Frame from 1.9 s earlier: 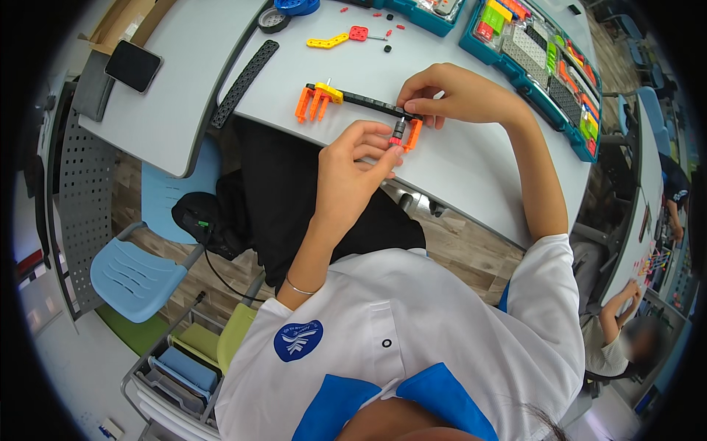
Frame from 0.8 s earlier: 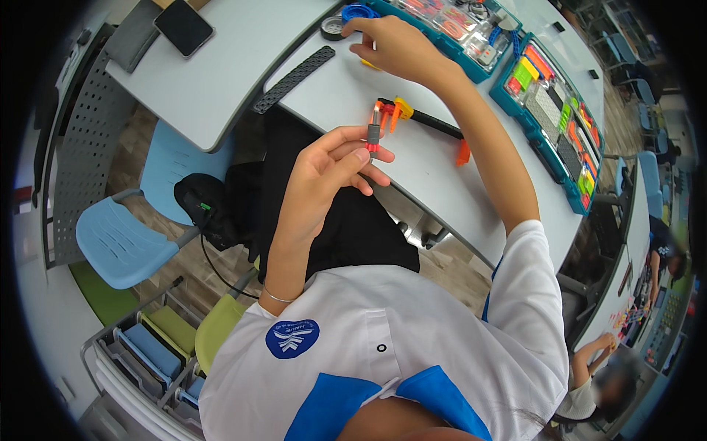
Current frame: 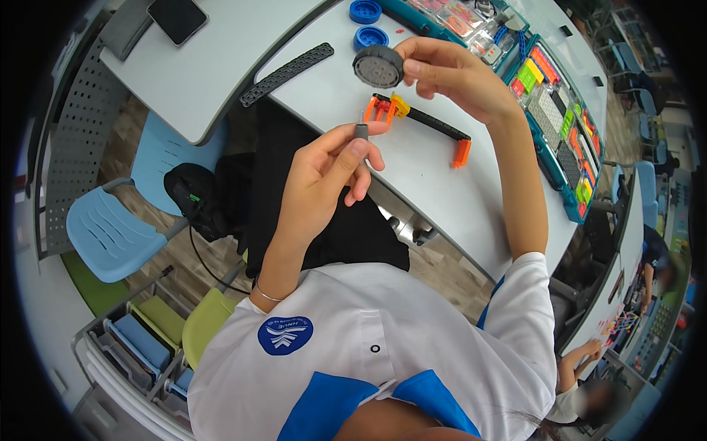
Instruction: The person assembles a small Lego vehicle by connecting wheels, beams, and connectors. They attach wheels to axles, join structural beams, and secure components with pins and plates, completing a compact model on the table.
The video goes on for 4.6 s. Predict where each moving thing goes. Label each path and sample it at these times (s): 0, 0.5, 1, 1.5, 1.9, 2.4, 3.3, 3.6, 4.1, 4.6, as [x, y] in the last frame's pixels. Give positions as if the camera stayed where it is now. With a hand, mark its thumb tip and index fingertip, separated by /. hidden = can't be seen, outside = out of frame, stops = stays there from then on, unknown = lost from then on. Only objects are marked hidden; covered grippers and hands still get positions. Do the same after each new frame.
axle with gray and red spacers: [361, 132] [364, 136] [365, 140] [367, 141] hidden hidden [367, 155] [377, 160] [374, 151] hidden
gray wheel with black tire: [378, 67] [368, 108] [369, 111] [372, 114] [379, 130] [375, 131] [364, 123] [384, 110] [395, 128] [389, 141]
left hand: [362, 139]/[381, 127] [360, 140]/[382, 137] [359, 145]/[383, 146] [362, 147]/[385, 145] [375, 156]/[391, 156] [371, 155]/[389, 148] [360, 152]/[382, 159] [366, 155]/[390, 170] [370, 152]/[394, 159] [371, 154]/[390, 160]
right hand: [404, 67]/[392, 67] [391, 115]/[382, 107] [392, 111]/[383, 105] [398, 119]/[389, 108] [414, 142]/[399, 129] [402, 183]/[380, 129] [389, 139]/[386, 111] [401, 133]/[402, 102] [399, 103]/[379, 111] [384, 111]/[372, 112]

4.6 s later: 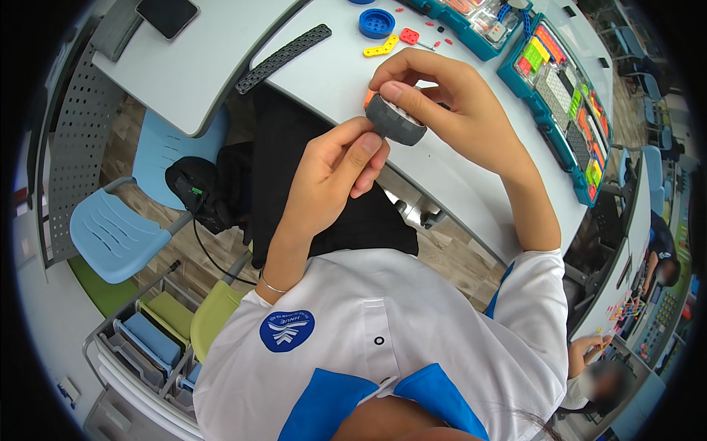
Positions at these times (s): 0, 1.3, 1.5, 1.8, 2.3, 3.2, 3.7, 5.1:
axle with gray and red spacers: hidden [371, 120] [372, 126] [367, 133] [432, 185] [434, 146] [441, 141] [433, 139]
gray wheel with black tire: [394, 119] [377, 99] [374, 103] [368, 109] [436, 167] [441, 135] [448, 130] [445, 143]
left hand: [375, 135]/[395, 140] [356, 114]/[379, 117] [360, 113]/[380, 111] [354, 115]/[375, 114] [430, 193]/[431, 180] [436, 150]/[428, 152] [442, 142]/[433, 147] [432, 140]/[433, 137]
right hand: [387, 89]/[374, 91] [379, 138]/[361, 74] [379, 144]/[358, 81] [379, 143]/[355, 93] [424, 196]/[432, 147] [438, 168]/[467, 104] [443, 168]/[455, 112] [465, 154]/[465, 142]

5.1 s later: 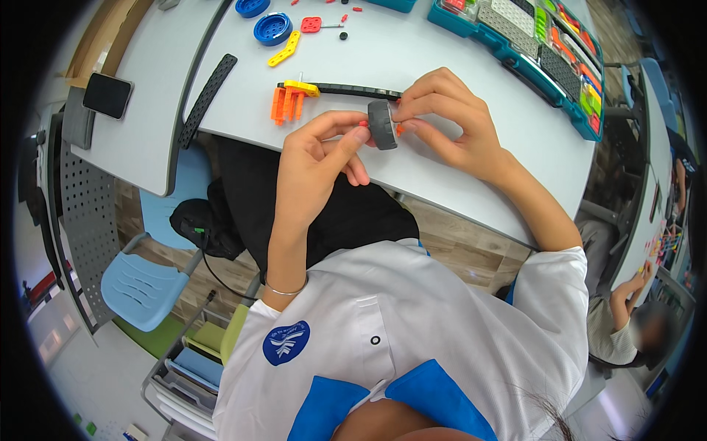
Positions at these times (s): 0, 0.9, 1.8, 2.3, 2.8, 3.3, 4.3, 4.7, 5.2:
axle with gray and red spacers: [366, 125] [392, 117] [378, 114] [374, 111] [377, 116] [374, 114] [374, 113] [377, 117] [384, 105]
gray wheel with black tire: [381, 125] [393, 141] [369, 135] [367, 133] [366, 136] [367, 133] [370, 131] [374, 134] [385, 122]
black beam assembly with orange and yellow parts: [345, 89] [345, 89] [345, 89] [348, 86] [344, 101] [343, 104] [344, 104] [347, 99] [356, 100]
left hand: [362, 128]/[370, 120] [373, 131]/[386, 104] [360, 133]/[374, 109] [359, 134]/[370, 104] [355, 135]/[366, 112] [360, 136]/[366, 110] [364, 138]/[362, 115] [365, 140]/[344, 101] [384, 134]/[350, 95]
right hand: [410, 128]/[402, 116] [396, 158]/[406, 132] [411, 117]/[412, 90] [397, 141]/[399, 92] [397, 153]/[393, 103] [396, 154]/[394, 105] [403, 157]/[395, 108] [406, 156]/[397, 103] [396, 142]/[396, 92]

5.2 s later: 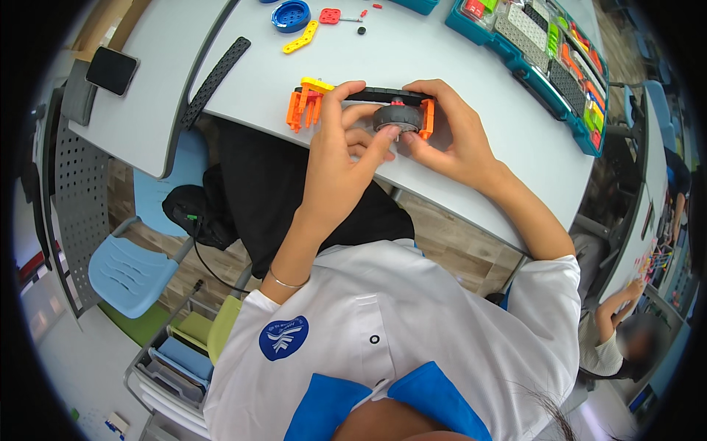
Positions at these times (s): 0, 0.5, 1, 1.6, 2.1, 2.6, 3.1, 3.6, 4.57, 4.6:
gray wheel with black tire: [397, 119] [404, 106] [439, 68] [423, 63] stops
black beam assembly with orange and yellow parts: [369, 95] [370, 85] [409, 39] [397, 39] stops
long black perforated plate: [214, 80] [214, 80] [194, 110] [258, 103] [304, 121] [349, 133] [362, 136] [362, 138] [365, 149] [367, 148]
yellow bent beam: [302, 40] [302, 40] [302, 40] [302, 40] [292, 53] [355, 102] [355, 120] [354, 121] [357, 127] [358, 125]
left hand: [394, 131]/[363, 90] [280, 121]/[267, 98] [263, 56]/[249, 39] [241, 132]/[232, 113] [277, 137]/[263, 111] [318, 129]/[311, 115] [339, 149]/[334, 121] [341, 152]/[337, 126] [355, 178]/[337, 119] [361, 177]/[342, 118]
right hand: [404, 141]/[409, 91] [426, 118]/[423, 76] [451, 81]/[459, 46] [453, 75]/[458, 32] [320, 51]/[312, 42] [363, 110]/[359, 96] [364, 111]/[356, 102] [362, 113]/[353, 97] [363, 117]/[343, 99] [365, 115]/[343, 97]

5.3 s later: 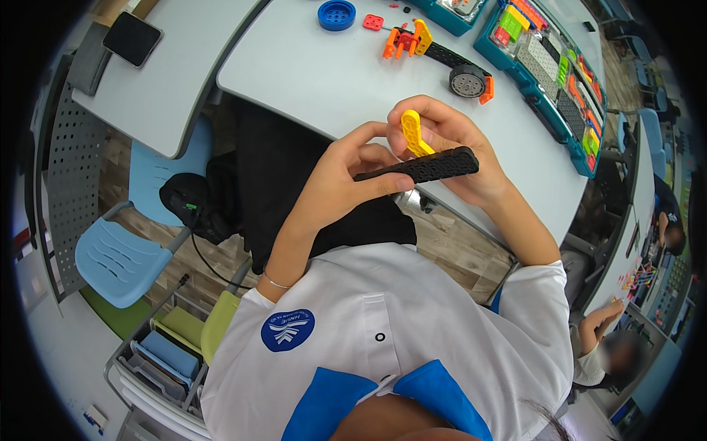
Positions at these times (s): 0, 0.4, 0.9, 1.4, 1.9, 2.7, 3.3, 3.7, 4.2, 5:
long black perforated plate: [421, 169] [396, 157] [415, 160] [413, 158] [398, 162] [388, 169] [401, 152] [434, 132] [447, 112] [433, 118]
yellow bent beam: [414, 135] [420, 111] [411, 120] [407, 118] [397, 115] [385, 130] stops
left hand: [411, 186]/[404, 140] [383, 169]/[380, 156] [400, 154]/[392, 141] [396, 150]/[392, 132] [384, 146]/[379, 125] [358, 157]/[359, 132] [371, 139]/[371, 122] [402, 120]/[404, 109] [418, 101]/[420, 95] [404, 108]/[402, 100]
right hand: [426, 129]/[386, 115] [429, 105]/[409, 87] [416, 134]/[415, 119] [412, 129]/[410, 119] [406, 122]/[406, 115] [420, 7]/[414, 5] [415, 21]/[403, 16] [419, 24]/[398, 20] [411, 28]/[396, 25] [396, 26]/[398, 22]

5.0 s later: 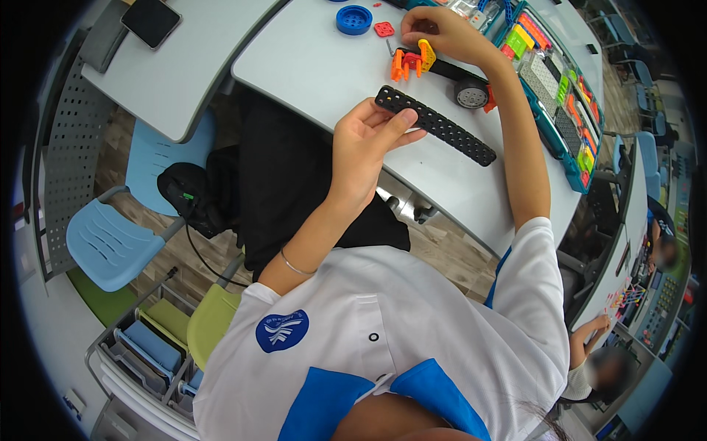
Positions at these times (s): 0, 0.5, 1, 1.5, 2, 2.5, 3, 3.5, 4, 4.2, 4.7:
long black perforated plate: [437, 125] [426, 142] [420, 136] [413, 125] [415, 120] [421, 121] [417, 120] [410, 116] [411, 119] [411, 119] [406, 117]
small red pin: hidden hidden hidden [386, 98] [378, 89] [386, 88] [371, 81] [365, 81] [365, 81] [367, 82] [359, 79]
left hand: [411, 113]/[409, 106] [406, 124]/[414, 106] [403, 118]/[408, 110] [391, 107]/[395, 103] [384, 105]/[394, 97] [378, 102]/[396, 101] [360, 94]/[373, 84] [353, 93]/[366, 82] [353, 94]/[366, 82] [355, 94]/[366, 84] [348, 92]/[361, 83]
right hand: [409, 36]/[410, 32] [407, 93]/[396, 100] [402, 85]/[384, 97] [405, 76]/[390, 80] [443, 34]/[441, 28] [438, 35]/[440, 28] [393, 80]/[381, 78] [376, 84]/[360, 86] [384, 92]/[364, 89] [383, 94]/[364, 93] [432, 13]/[431, 10]

